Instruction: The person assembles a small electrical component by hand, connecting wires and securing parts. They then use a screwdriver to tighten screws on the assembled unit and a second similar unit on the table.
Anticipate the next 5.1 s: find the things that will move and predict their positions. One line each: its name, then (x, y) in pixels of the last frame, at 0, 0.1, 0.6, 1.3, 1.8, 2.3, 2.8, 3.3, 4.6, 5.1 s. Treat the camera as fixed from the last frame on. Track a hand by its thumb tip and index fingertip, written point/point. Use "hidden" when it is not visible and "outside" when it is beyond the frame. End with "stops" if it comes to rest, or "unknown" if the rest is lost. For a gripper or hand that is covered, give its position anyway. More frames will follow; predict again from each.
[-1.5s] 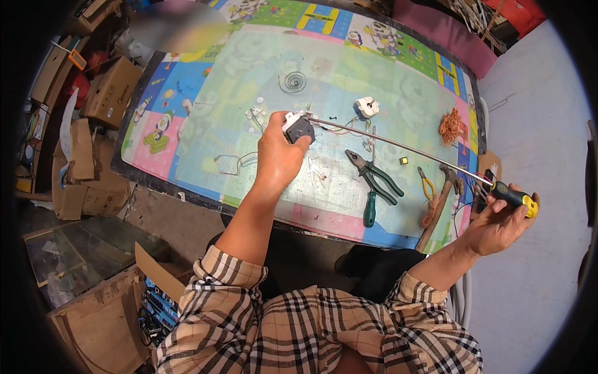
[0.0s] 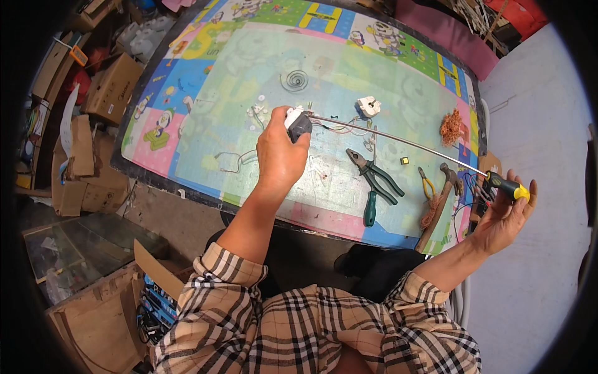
long screwdriver with black and yellow handle: (426, 149) (420, 152) (406, 141) (401, 142) (400, 137) (405, 140) (399, 143) (391, 140) (404, 149) (399, 144)
black and white timer unit: (298, 123) (295, 123) (283, 117) (280, 117) (280, 118) (284, 122) (284, 123) (272, 123) (283, 136) (282, 126)
left hand: (304, 136)/(289, 114) (302, 135)/(286, 112) (292, 128)/(275, 107) (289, 128)/(273, 106) (288, 129)/(272, 109) (293, 131)/(277, 111) (290, 134)/(275, 114) (281, 133)/(265, 113) (290, 141)/(275, 122) (289, 131)/(274, 115)
right hand: (529, 198)/(523, 182) (524, 196)/(515, 184) (506, 183)/(502, 164) (507, 180)/(501, 165) (507, 174)/(501, 159) (505, 179)/(501, 166) (491, 169)/(487, 163) (489, 165)/(478, 158) (485, 163)/(482, 156) (489, 165)/(484, 161)

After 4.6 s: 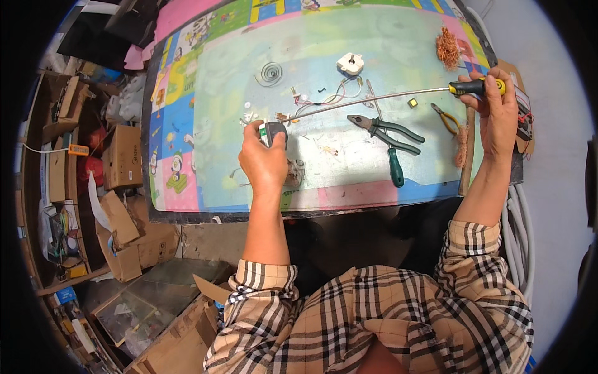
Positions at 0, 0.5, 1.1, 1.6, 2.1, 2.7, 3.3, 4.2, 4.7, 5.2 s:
long screwdriver with black and yellow handle: (397, 94) (393, 90) (401, 90) (392, 99) (463, 69) (431, 32) (421, 29) (363, 66) (358, 70) (380, 66)
black and white timer unit: (273, 134) (265, 126) (271, 124) (270, 122) (295, 123) (327, 74) (329, 53) stops
left hand: (281, 135)/(261, 125) (274, 128)/(254, 119) (256, 120)/(264, 117) (259, 119)/(264, 115) (286, 118)/(286, 117) (318, 67)/(319, 70) (347, 72)/(342, 69) (269, 183)/(256, 183) (300, 170)/(271, 164) (277, 172)/(281, 134)
right hand: (492, 75)/(486, 68) (498, 76)/(492, 72) (505, 85)/(498, 84) (493, 78)/(486, 78) (496, 80)/(486, 77) (506, 88)/(498, 85) (513, 89)/(505, 85) (458, 55)/(448, 52) (455, 56)/(450, 55) (471, 68)/(463, 67)

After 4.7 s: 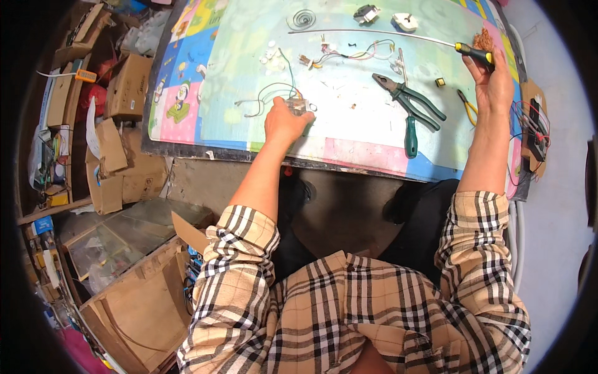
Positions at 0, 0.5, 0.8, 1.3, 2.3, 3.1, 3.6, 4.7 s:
long screwdriver with black and yellow handle: (396, 34) (418, 36) (417, 37) (414, 36) (420, 35) (432, 19) (446, 33) (404, 62)
clear-cased timer unit with wires: (298, 107) (310, 72) (308, 75) (287, 63) (291, 51) (261, 58) (247, 51) (265, 62)
left hand: (313, 116)/(283, 106) (297, 92)/(307, 64) (291, 111)/(298, 51) (288, 75)/(282, 56) (306, 77)/(271, 43) (229, 69)/(251, 52) (218, 60)/(248, 40) (236, 53)/(270, 49)
right hand: (494, 49)/(488, 48) (506, 66)/(498, 63) (504, 66)/(495, 66) (502, 63)/(494, 64) (505, 65)/(496, 65) (514, 76)/(507, 70) (512, 71)/(502, 64) (524, 79)/(516, 76)

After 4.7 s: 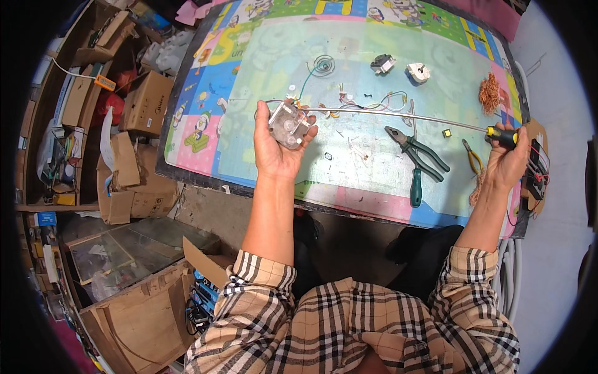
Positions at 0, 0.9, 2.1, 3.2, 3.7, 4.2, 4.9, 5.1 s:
long screwdriver with black and yellow handle: (413, 116) (413, 115) (408, 121) (403, 104) (402, 98) (406, 103) (383, 110) (386, 103)
clear-cased timer unit with wires: (290, 125) (292, 123) (285, 124) (295, 109) (300, 111) (317, 126) (303, 162) (305, 157)
left hand: (259, 103)/(291, 102) (261, 103)/(289, 101) (274, 106)/(285, 105) (292, 96)/(298, 100) (301, 98)/(307, 100) (312, 118)/(320, 119) (293, 155)/(304, 155) (298, 148)/(305, 148)
right hand: (524, 129)/(517, 126) (523, 127)/(514, 123) (497, 125)/(490, 131) (500, 107)/(492, 117) (497, 105)/(490, 93) (454, 94)/(451, 77) (429, 94)/(423, 77) (428, 93)/(423, 75)

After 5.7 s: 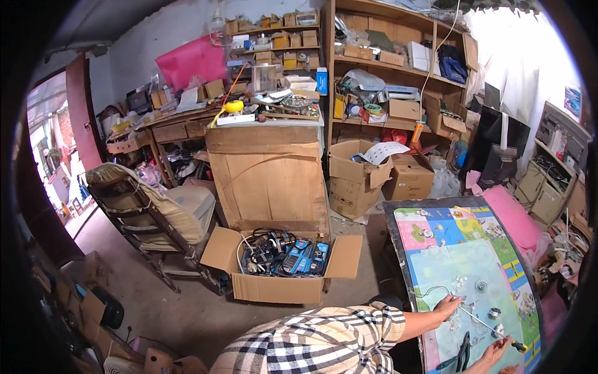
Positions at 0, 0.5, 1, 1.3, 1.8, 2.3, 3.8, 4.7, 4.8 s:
long screwdriver with black and yellow handle: (491, 328) (487, 337) (498, 343) (499, 339) (497, 340) (496, 344) (496, 328) (496, 335) (497, 335)
clear-cased timer unit with wires: (453, 301) (444, 317) (455, 316) (459, 311) (458, 310) (462, 310) (465, 303) (465, 292) (466, 292)
left hand: (461, 297)/(457, 300) (453, 302)/(451, 307) (462, 305)/(463, 308) (467, 301)/(467, 304) (466, 300)/(466, 303) (471, 301)/(471, 302) (473, 291)/(472, 297) (470, 280)/(474, 289) (471, 281)/(475, 290)
right hand: (497, 338)/(504, 333) (502, 345)/(503, 344) (506, 344)/(502, 344) (506, 342)/(504, 340) (506, 343)/(502, 337) (506, 339)/(499, 338) (498, 326)/(490, 329) (514, 343)/(506, 339) (514, 343)/(506, 338)

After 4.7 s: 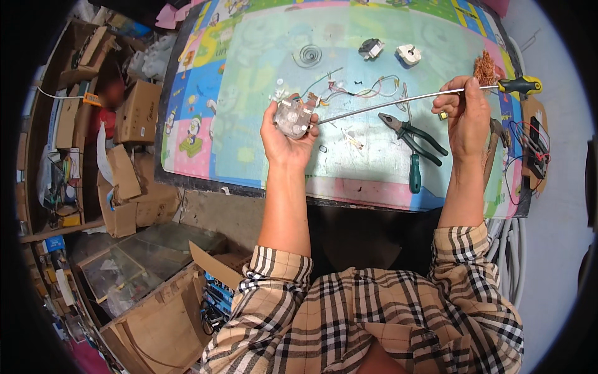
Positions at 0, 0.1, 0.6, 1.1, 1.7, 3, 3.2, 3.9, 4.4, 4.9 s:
long screwdriver with black and yellow handle: (426, 96) (426, 95) (428, 95) (455, 86) (470, 90) (456, 136) (441, 131) (420, 122) (418, 112) (412, 107)
clear-cased timer unit with wires: (293, 118) (293, 118) (293, 118) (315, 125) (335, 124) (308, 117) (296, 117) (283, 118) (276, 117) (274, 117)
left hand: (274, 104)/(296, 97) (274, 104)/(298, 96) (276, 104)/(299, 95) (300, 108)/(316, 109) (319, 107)/(336, 107) (294, 100)/(311, 96) (279, 100)/(294, 97) (266, 102)/(280, 99) (257, 103)/(270, 98) (255, 101)/(266, 95)
right hand: (476, 79)/(451, 84) (476, 80)/(450, 84) (472, 81)/(445, 85) (445, 80)/(441, 68) (494, 76)/(477, 56) (547, 138)/(583, 141) (559, 142)/(553, 132) (531, 120)/(524, 105) (518, 107)/(508, 84) (511, 103)/(497, 86)

